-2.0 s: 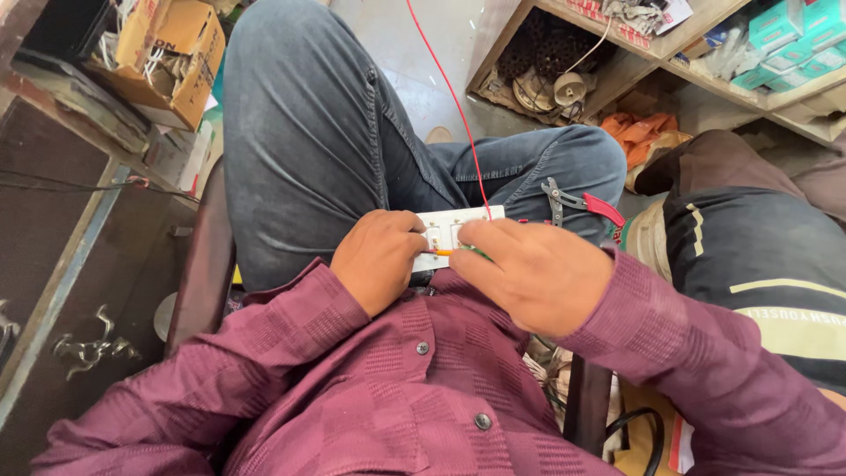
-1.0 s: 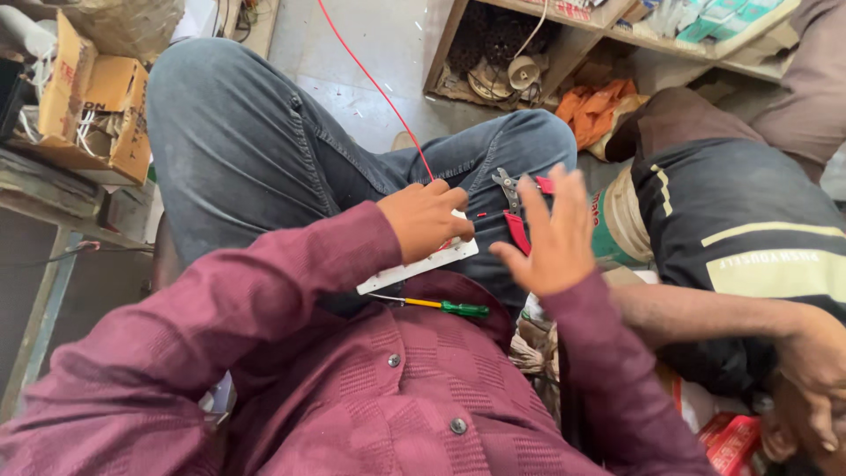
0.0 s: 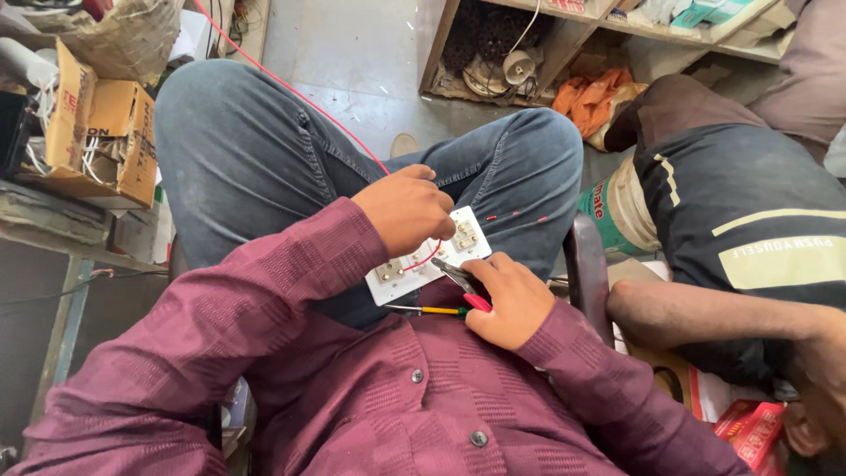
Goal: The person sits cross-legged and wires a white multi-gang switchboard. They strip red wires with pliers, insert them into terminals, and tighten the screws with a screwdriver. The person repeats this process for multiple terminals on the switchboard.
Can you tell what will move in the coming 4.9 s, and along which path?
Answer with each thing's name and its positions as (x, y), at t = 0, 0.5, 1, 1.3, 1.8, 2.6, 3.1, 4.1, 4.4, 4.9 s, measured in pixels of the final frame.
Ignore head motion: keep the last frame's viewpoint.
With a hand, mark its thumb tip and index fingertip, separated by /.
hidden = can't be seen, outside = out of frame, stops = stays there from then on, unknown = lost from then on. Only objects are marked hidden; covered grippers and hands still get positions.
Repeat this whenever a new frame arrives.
white switchboard: (428, 260) (428, 260) (428, 260) (428, 260) (428, 260) (455, 242) (452, 241) (456, 247) (458, 243) (456, 238)
red-handled wire stripper pliers: (465, 284) (471, 280) (503, 277) (505, 276) (503, 247) (472, 276) (467, 274) (547, 245) (483, 266) (466, 274)
long red wire: (307, 100) (230, 41) (358, 88) (362, 89) (338, 78) (350, 105) (345, 109) stops
left hand: (427, 229)/(436, 240) (423, 229)/(440, 229) (486, 248)/(488, 246) (489, 258)/(495, 250) (475, 237)/(450, 237) (441, 265)/(436, 258) (437, 266)/(431, 256) (430, 269)/(426, 263) (439, 263)/(430, 257) (435, 262)/(429, 254)
right hand: (475, 314)/(466, 265) (483, 301)/(474, 272) (517, 303)/(524, 237) (523, 289)/(533, 238) (502, 296)/(499, 250) (491, 302)/(482, 252) (487, 294)/(469, 255) (534, 266)/(523, 225) (497, 297)/(490, 248) (477, 298)/(470, 254)

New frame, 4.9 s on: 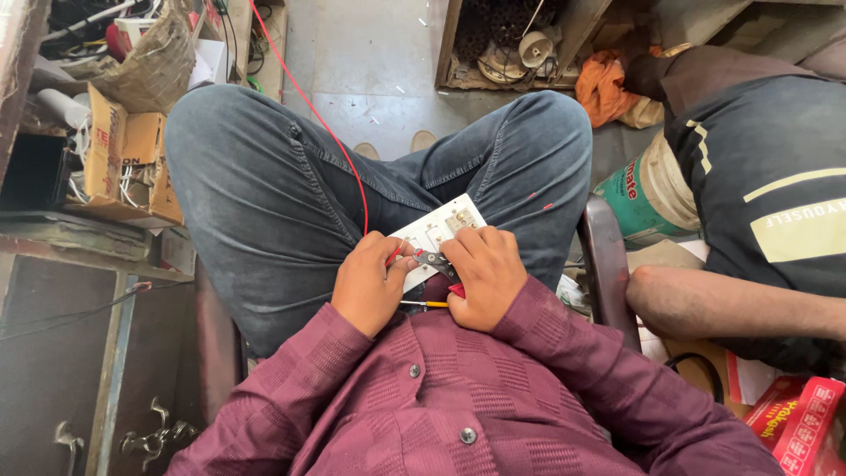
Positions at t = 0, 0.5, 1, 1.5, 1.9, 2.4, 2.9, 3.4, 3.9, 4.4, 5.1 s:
white switchboard: (434, 235) (438, 234) (443, 238) (460, 226) (503, 218) (503, 218) (503, 218) (503, 218) (503, 218) (484, 219) (481, 224)
red-handled wire stripper pliers: (446, 270) (447, 275) (510, 228) (516, 199) stops
long red wire: (324, 124) (320, 116) (328, 114) (330, 113) (434, 88) (630, 116) (463, 81) (501, 79) (507, 84) (489, 79) (508, 91)
left hand: (413, 260)/(408, 253) (413, 256)/(406, 249) (420, 256)/(407, 238) (457, 268)/(471, 243) (487, 254)/(490, 232) (477, 249)/(481, 232) (491, 234)/(489, 238) (498, 247)/(503, 236) (490, 232)/(493, 231) (467, 242)/(471, 229) (458, 240)/(472, 234)
right hand: (456, 293)/(445, 250) (453, 296)/(451, 267) (514, 247)/(521, 205) (488, 253)/(476, 224) (489, 258)/(500, 247) (506, 251)/(529, 246) (503, 254)/(521, 248) (517, 255)/(534, 248) (537, 247)/(538, 238) (507, 230)/(502, 228) (499, 238)/(492, 232)

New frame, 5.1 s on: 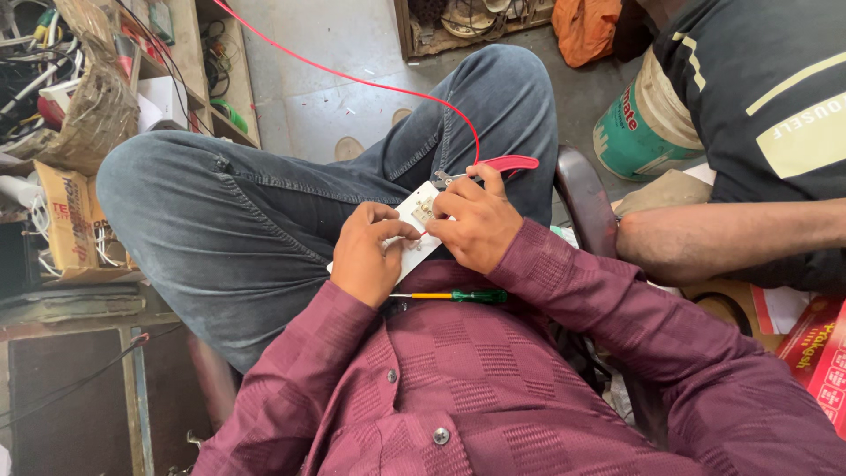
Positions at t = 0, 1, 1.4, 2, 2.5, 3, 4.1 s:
white switchboard: (414, 225) (412, 224) (412, 228) (373, 244) (371, 247) (374, 244) (364, 269)
green-handled screwdriver: (449, 296) (449, 296) (447, 294) (461, 218) (436, 214) (422, 222) (490, 165)
long red wire: (383, 87) (393, 78) (351, 89) (331, 110) stops
left hand: (402, 243)/(414, 234) (407, 239)/(418, 228) (403, 245)/(413, 235) (385, 248)/(394, 232) (384, 251)/(392, 234) (383, 252)/(391, 237) (352, 263)/(377, 241)
right hand: (440, 233)/(431, 229) (439, 227)/(433, 224) (461, 284)/(461, 273) (449, 237)/(438, 220) (429, 227)/(391, 228) (416, 247)/(373, 243) (418, 168)/(424, 175)

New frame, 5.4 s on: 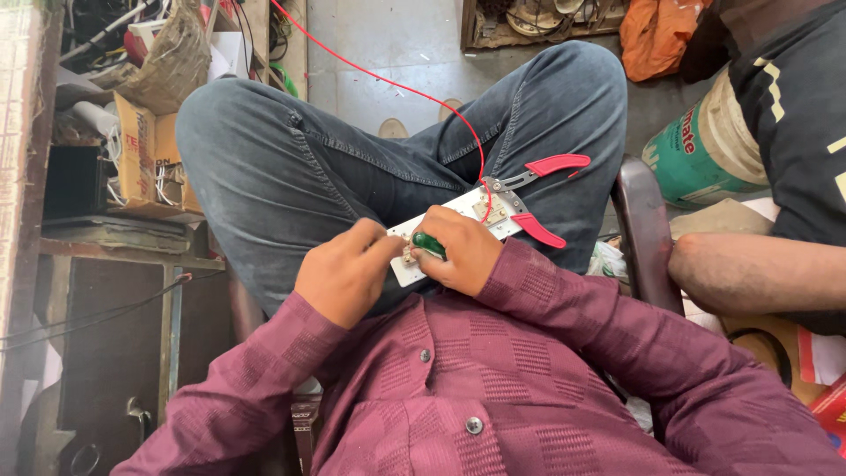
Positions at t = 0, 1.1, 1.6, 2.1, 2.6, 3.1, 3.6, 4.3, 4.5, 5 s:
white switchboard: (443, 227) (448, 226) (446, 233) (440, 240) (428, 237) (415, 235) (417, 236) (409, 229) stops
green-handled screwdriver: (424, 243) (434, 235) (436, 237) (464, 221) (450, 223) (448, 230) (441, 239) (425, 242) (423, 251) (431, 245)
left hand: (386, 261)/(399, 246) (402, 241)/(412, 234) (410, 250)/(416, 241) (429, 246)/(424, 242) (430, 261)/(416, 244) (407, 258)/(414, 249) (410, 257)/(409, 250) (408, 259)/(402, 252) (406, 257)/(402, 248) (409, 247)/(403, 241)
right hand: (421, 258)/(423, 244) (421, 248)/(430, 242) (424, 251)/(434, 246) (444, 236)/(443, 224) (429, 235)/(437, 235) (429, 247)/(434, 239) (436, 251)/(437, 238) (433, 251)/(425, 235) (440, 250)/(422, 238) (433, 241)/(423, 226)

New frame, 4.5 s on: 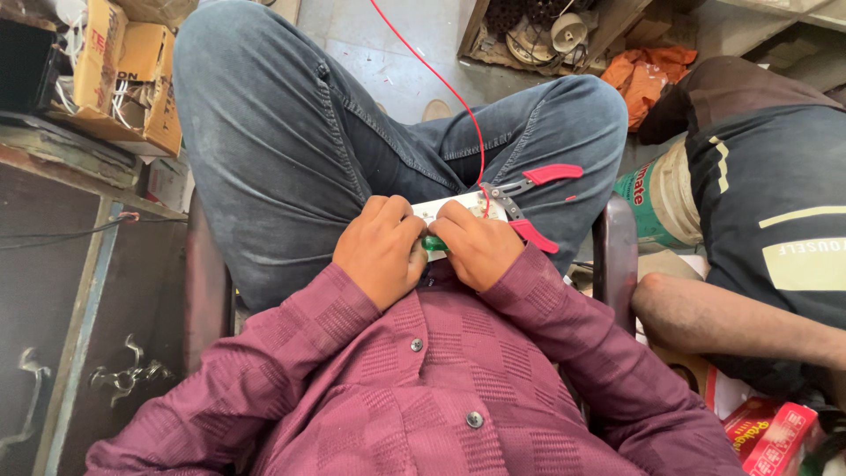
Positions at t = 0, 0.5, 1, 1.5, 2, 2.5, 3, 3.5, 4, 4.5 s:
white switchboard: (431, 216) (431, 215) (454, 224) (453, 225) (445, 221) (441, 219) (444, 219) (445, 222) (461, 221) (460, 232)
green-handled screwdriver: (432, 243) (445, 239) (542, 211) (491, 205) (483, 212) (448, 213) (447, 213) (449, 219) (534, 260) (464, 284)
red-handled wire stripper pliers: (518, 201) (518, 201) (518, 201) (518, 201) (518, 201) (518, 201) (518, 201) (518, 201) (518, 201) (535, 192)
long red wire: (444, 82) (444, 82) (444, 82) (444, 82) (444, 82) (444, 82) (444, 82) (444, 82) (444, 82) (396, 29)
left hand: (418, 246)/(417, 236) (425, 236)/(420, 230) (435, 243)/(433, 226) (436, 239)/(440, 228) (429, 234)/(437, 226) (423, 232)/(430, 220) (424, 230)/(433, 218) (425, 232)/(433, 224) (447, 256)/(442, 186) (484, 205)/(505, 209)
right hand: (448, 246)/(435, 230) (446, 235)/(441, 218) (527, 216)/(541, 191) (497, 204)/(522, 172) (460, 220)/(476, 192) (457, 223)/(454, 200) (458, 225)/(455, 210) (457, 226)/(467, 215) (582, 268)/(574, 255) (530, 231)/(544, 153)

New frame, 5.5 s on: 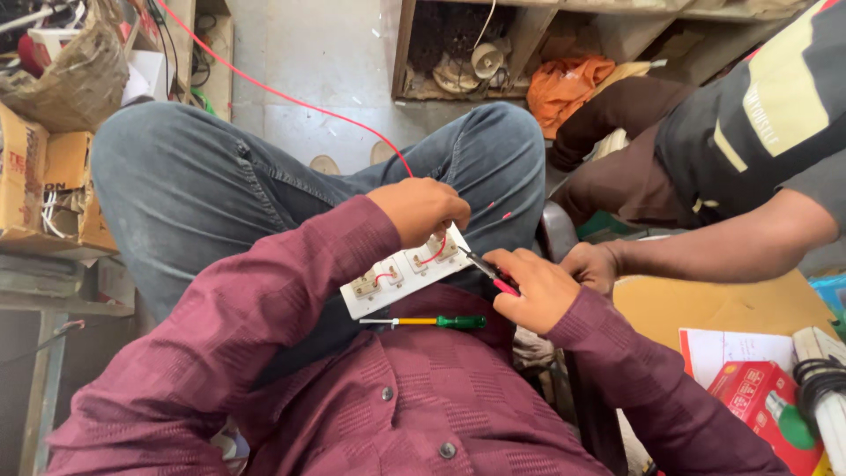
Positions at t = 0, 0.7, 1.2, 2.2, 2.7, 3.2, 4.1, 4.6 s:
white switchboard: (406, 275) (406, 275) (406, 275) (406, 275) (440, 251) (435, 251) (430, 249) (424, 242)
red-handled wire stripper pliers: (492, 272) (484, 260) (520, 265) (527, 240) (521, 271) (501, 271) (485, 273) (476, 277)
long red wire: (293, 100) (287, 89) (207, 72) (239, 82) (253, 112) (263, 112) (264, 114) (245, 118)
left hand: (437, 229)/(456, 226) (434, 222)/(458, 221) (438, 236)/(441, 220) (432, 231)/(406, 249) (446, 258)/(441, 250) (437, 259)/(431, 251) (433, 255)/(427, 250) (424, 253)/(420, 249)
right hand: (501, 296)/(488, 260) (496, 281)/(487, 252) (476, 285)/(476, 227) (467, 286)/(461, 239) (488, 300)/(489, 248) (478, 296)/(476, 249) (465, 299)/(468, 257) (456, 295)/(464, 254)

